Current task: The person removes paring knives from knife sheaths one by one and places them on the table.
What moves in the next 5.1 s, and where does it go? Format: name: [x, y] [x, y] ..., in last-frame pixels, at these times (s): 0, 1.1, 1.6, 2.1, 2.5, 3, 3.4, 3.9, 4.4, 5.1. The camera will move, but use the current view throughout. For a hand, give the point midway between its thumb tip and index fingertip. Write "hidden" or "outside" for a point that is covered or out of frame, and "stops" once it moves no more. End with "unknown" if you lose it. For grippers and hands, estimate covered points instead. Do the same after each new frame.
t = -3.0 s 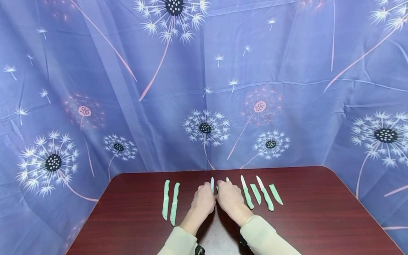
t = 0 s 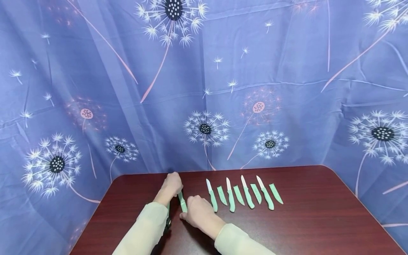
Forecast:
paring knife with mint green handle: [181, 198] [192, 190] [201, 188] [210, 190] [219, 192] [222, 195] stops
mint green knife sheath: [184, 208] [199, 196] [211, 193] [222, 193] [229, 192] [233, 194] [235, 196] stops
left hand: [181, 183] [186, 178] [193, 179] [204, 183] [211, 189] [218, 196] [220, 199] stops
right hand: [188, 214] [206, 201] [218, 198] [228, 195] [234, 194] [238, 195] [238, 196] stops

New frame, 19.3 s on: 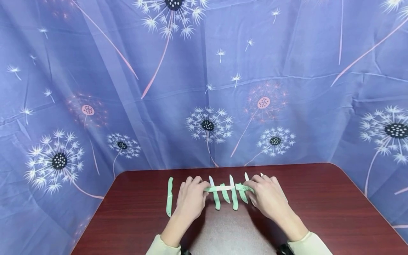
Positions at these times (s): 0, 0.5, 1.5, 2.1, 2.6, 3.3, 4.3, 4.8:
paring knife with mint green handle: [217, 188] [215, 184] [205, 182] [199, 186] [197, 190] [196, 194] [192, 198] [192, 198]
mint green knife sheath: [244, 188] [246, 187] [232, 185] [216, 187] [206, 187] hidden hidden hidden
left hand: [211, 190] [209, 188] [202, 188] [199, 191] [198, 191] [195, 196] [186, 185] [171, 175]
right hand: [247, 189] [250, 188] [234, 188] [217, 188] [209, 191] [208, 193] [206, 196] [195, 202]

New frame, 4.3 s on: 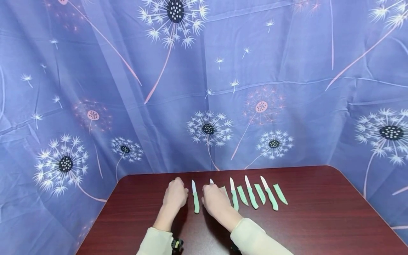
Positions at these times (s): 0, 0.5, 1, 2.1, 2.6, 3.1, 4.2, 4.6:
paring knife with mint green handle: [172, 196] [172, 196] [171, 196] [176, 198] [183, 196] [195, 191] [221, 194] [227, 197]
mint green knife sheath: [171, 208] [171, 208] [171, 209] [181, 207] [190, 203] [205, 195] [233, 194] [238, 197]
left hand: [187, 188] [172, 178] [176, 182] [174, 190] [176, 184] [188, 182] [216, 195] [220, 199]
right hand: [206, 198] [197, 204] [188, 210] [189, 217] [197, 210] [212, 200] [238, 196] [240, 198]

